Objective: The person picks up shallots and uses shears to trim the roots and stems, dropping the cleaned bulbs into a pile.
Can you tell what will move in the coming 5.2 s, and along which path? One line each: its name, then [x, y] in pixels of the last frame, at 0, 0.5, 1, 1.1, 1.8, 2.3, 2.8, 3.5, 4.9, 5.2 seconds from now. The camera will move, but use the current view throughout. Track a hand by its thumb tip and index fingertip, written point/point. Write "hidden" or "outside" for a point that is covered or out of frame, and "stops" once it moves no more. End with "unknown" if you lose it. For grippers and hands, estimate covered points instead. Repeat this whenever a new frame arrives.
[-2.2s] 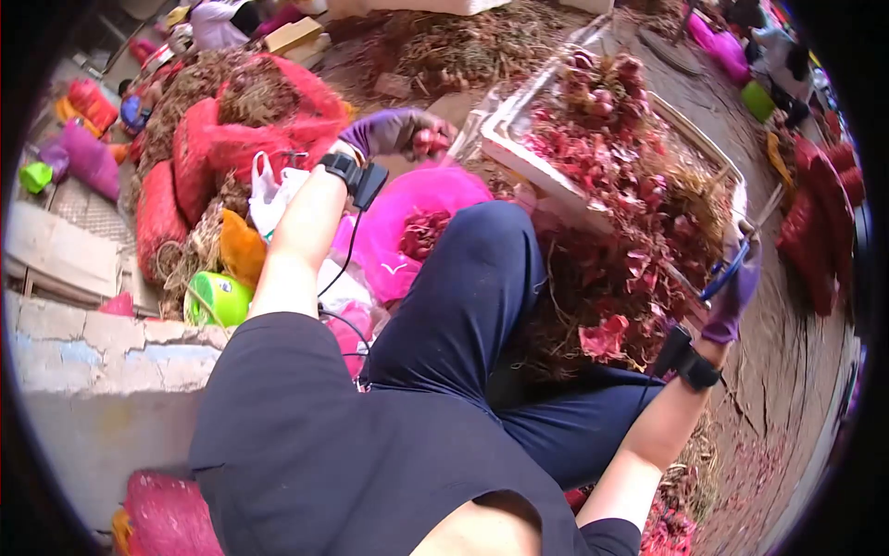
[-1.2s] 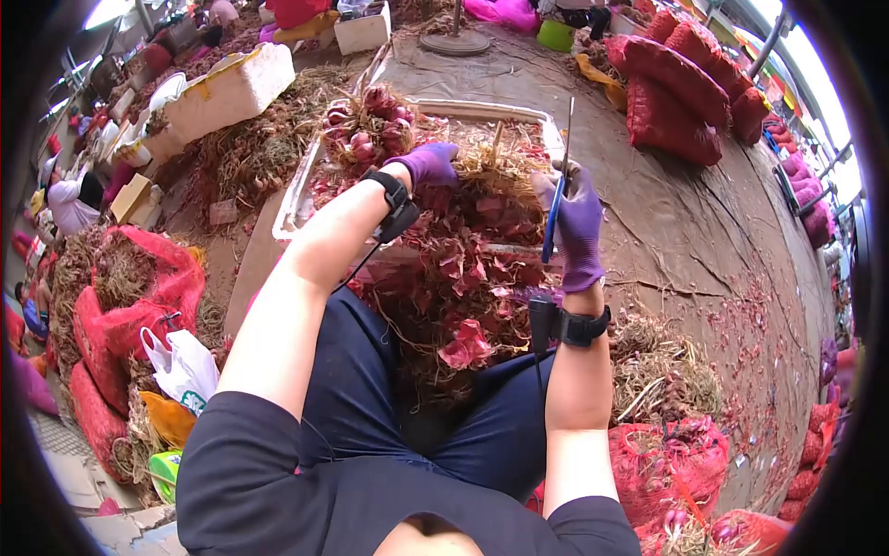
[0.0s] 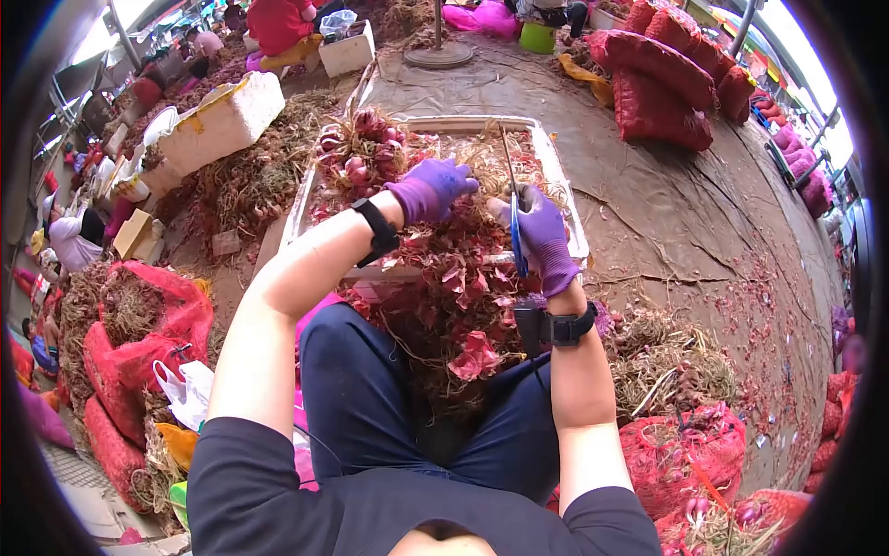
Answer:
blue-handled shears: [515, 203] [478, 229] [455, 235] [457, 228] [510, 196] [515, 197] [512, 197] [509, 193] [572, 191] [533, 202]
small red shallot: hidden [421, 168] [423, 152] [440, 166] [458, 193] [465, 207] [431, 193] [463, 204] [460, 329] [500, 226]
left hand: [450, 205]/[477, 184] [424, 156]/[425, 161] [432, 134]/[434, 144] [449, 151]/[447, 159] [460, 210]/[464, 173] [451, 199]/[460, 201] [423, 184]/[430, 180] [452, 197]/[471, 204] [465, 318]/[471, 311] [493, 246]/[499, 211]
right hand: [492, 202]/[508, 203] [471, 209]/[457, 223] [450, 210]/[428, 238] [458, 199]/[431, 225] [477, 199]/[490, 184] [487, 201]/[493, 182] [493, 197]/[500, 187] [483, 197]/[497, 179] [553, 181]/[548, 178] [512, 197]/[515, 187]

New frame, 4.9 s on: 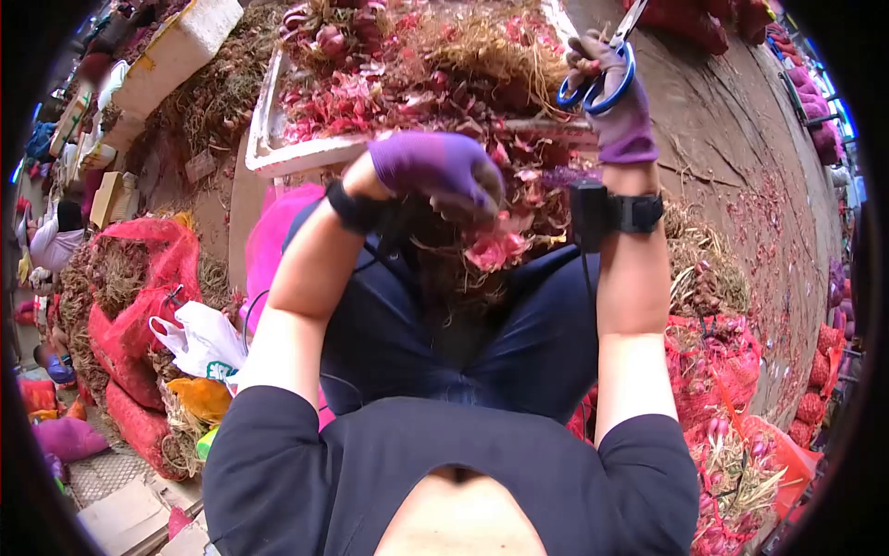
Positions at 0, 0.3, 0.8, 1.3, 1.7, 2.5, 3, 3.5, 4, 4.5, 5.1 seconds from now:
blue-handled shears: [611, 53] [566, 58] [536, 56] [526, 39] [491, 68] [552, 48] [563, 38] [523, 65] [497, 91] [489, 84] [510, 77]
small red shallot: [482, 211] [528, 82] [473, 66] [445, 36] [410, 23] [246, 236] hidden hidden hidden hidden hidden
left hand: [488, 197]/[493, 189] [523, 104]/[528, 61] [474, 68]/[476, 48] [434, 30]/[456, 33] [378, 19]/[418, 17] [245, 231]/[253, 235] [198, 118]/[183, 108] [435, 55]/[439, 40] [422, 44]/[421, 25] [427, 53]/[417, 25] [438, 29]/[428, 0]
right hand: [589, 38]/[580, 35] [540, 49]/[540, 41] [505, 52]/[508, 45] [504, 36]/[495, 47] [479, 71]/[469, 83] [547, 28]/[526, 40] [541, 28]/[530, 35] [495, 47]/[488, 68] [488, 61]/[466, 99] [480, 55]/[456, 91] [511, 50]/[478, 78]

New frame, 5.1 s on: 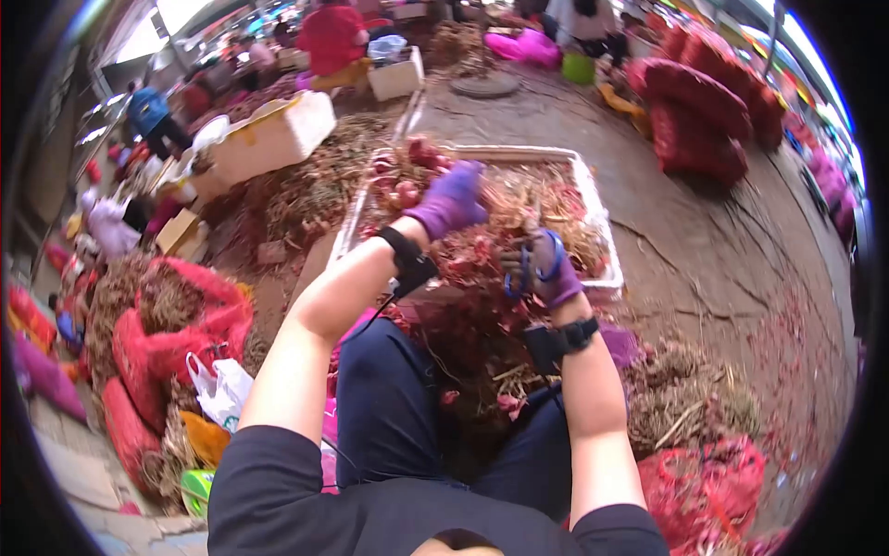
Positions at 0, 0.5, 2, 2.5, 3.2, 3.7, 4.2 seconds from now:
blue-handled shears: [533, 245] [505, 256] [585, 217] [537, 224] [571, 214] [546, 222] [552, 217]
shallot cluster with dry stems: [479, 188] [480, 172] [517, 220] [513, 213] [515, 224] [514, 234] [515, 234]
left hand: [484, 203]/[479, 178] [476, 185]/[472, 138] [501, 217]/[514, 206] [494, 213]/[499, 192] [502, 217]/[514, 210] [508, 227]/[517, 224] [499, 219]/[514, 217]
right hand: [535, 222]/[510, 244] [520, 226]/[477, 259] [558, 214]/[569, 203] [519, 221]/[533, 205] [544, 216]/[554, 200] [523, 224]/[534, 209] [525, 225]/[539, 208]

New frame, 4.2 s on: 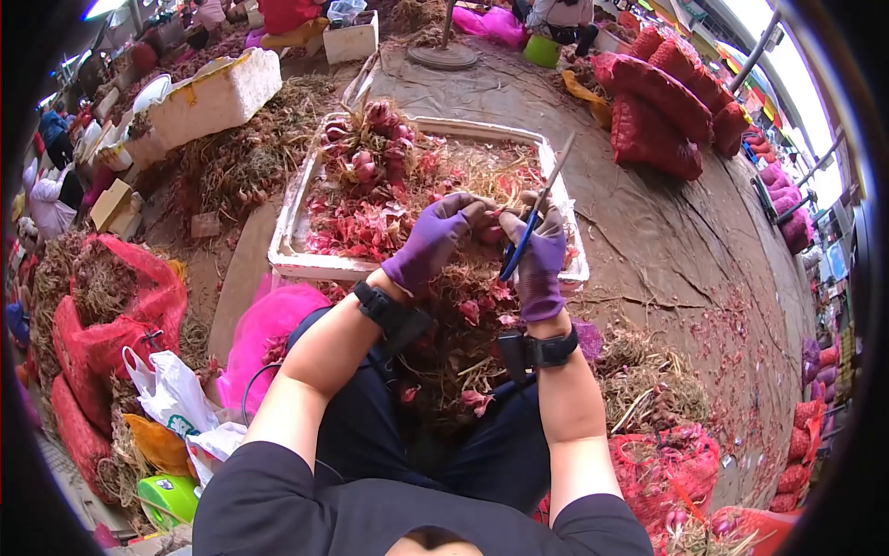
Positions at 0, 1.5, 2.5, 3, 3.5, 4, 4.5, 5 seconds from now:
blue-handled shears: [536, 208] [512, 208] [527, 203] [533, 209] [555, 216] [545, 219] [509, 208] [539, 210]
shallot cluster with dry stems: [493, 222] [487, 218] [482, 201] [488, 213] [486, 218] [488, 213] [480, 211] [486, 220]
left hand: [477, 206]/[493, 204] [491, 238]/[511, 208] [481, 206]/[495, 203] [493, 221]/[490, 193] [473, 206]/[493, 212] [486, 210]/[495, 202] [477, 210]/[481, 205] [479, 208]/[495, 218]
right hand: [507, 215]/[521, 197] [496, 226]/[502, 202] [501, 214]/[515, 202] [506, 219]/[525, 199] [529, 211]/[541, 203] [518, 218]/[530, 203] [496, 221]/[514, 206] [517, 214]/[529, 197]

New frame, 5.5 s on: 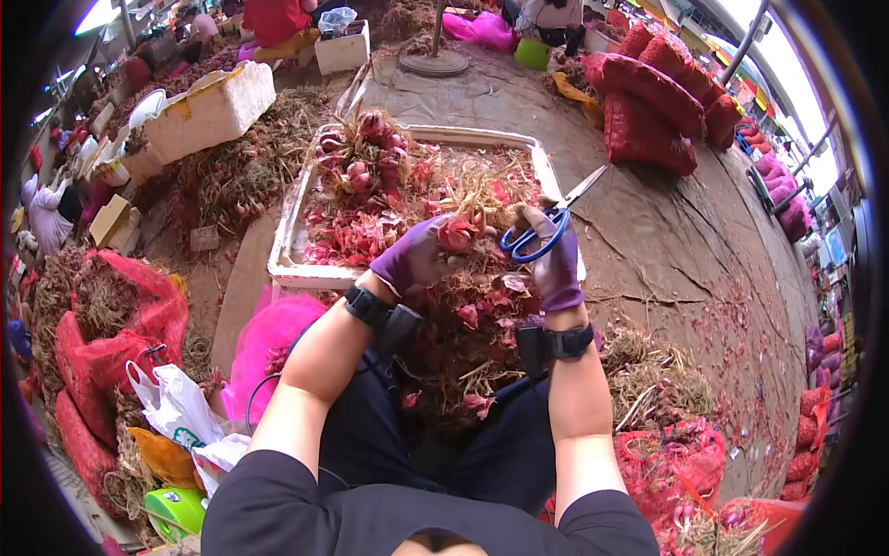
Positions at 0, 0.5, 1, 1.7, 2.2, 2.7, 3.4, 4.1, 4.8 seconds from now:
blue-handled shears: [556, 215] [539, 210] [517, 215] [556, 223] [544, 219] [526, 211] [540, 207] [507, 231] [457, 244]
shallot cluster with dry stems: [461, 234] [487, 222] [471, 224] [503, 217] [490, 238] [472, 210] [488, 219] [422, 201] [422, 189]
left hand: [469, 250]/[485, 229] [481, 234]/[486, 211] [456, 205]/[455, 209] [490, 237]/[494, 229] [487, 255]/[499, 189] [464, 222]/[469, 191] [494, 223]/[481, 188] [402, 171]/[421, 183] [404, 173]/[423, 178]
right hand: [527, 211]/[538, 196] [511, 216]/[528, 202] [493, 221]/[509, 209] [537, 210]/[541, 202] [529, 218]/[525, 206] [503, 212]/[510, 201] [509, 214]/[522, 204] [473, 232]/[499, 212] [431, 258]/[461, 244]

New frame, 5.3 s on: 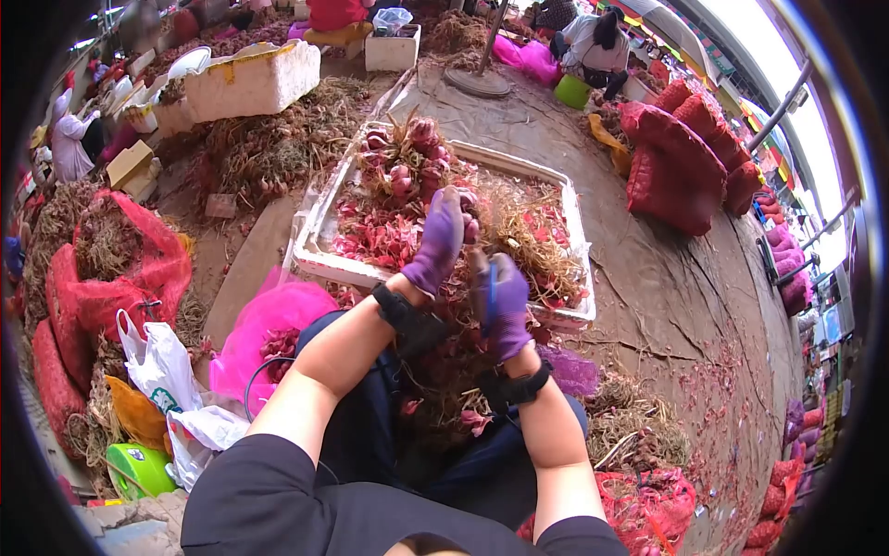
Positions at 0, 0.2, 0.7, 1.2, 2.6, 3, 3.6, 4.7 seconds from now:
blue-handled shears: [492, 271] [560, 254] [553, 253] [572, 255] [564, 248] [591, 255] [561, 243] [562, 242]
shallot cluster with dry stems: [467, 218] [463, 218] [500, 244] [512, 246] [513, 256] [510, 255] [514, 260] [508, 237]
left hand: [451, 186]/[470, 196] [450, 182]/[484, 197] [500, 233]/[514, 215] [511, 237]/[520, 211] [520, 255]/[532, 242] [510, 255]/[524, 250] [510, 250]/[524, 250] [503, 226]/[505, 225]
right hand: [484, 253]/[492, 267] [531, 244]/[539, 244] [524, 250]/[539, 238] [550, 251]/[554, 235] [540, 251]/[555, 233] [566, 243]/[574, 233] [537, 257]/[552, 233] [535, 241]/[548, 229]

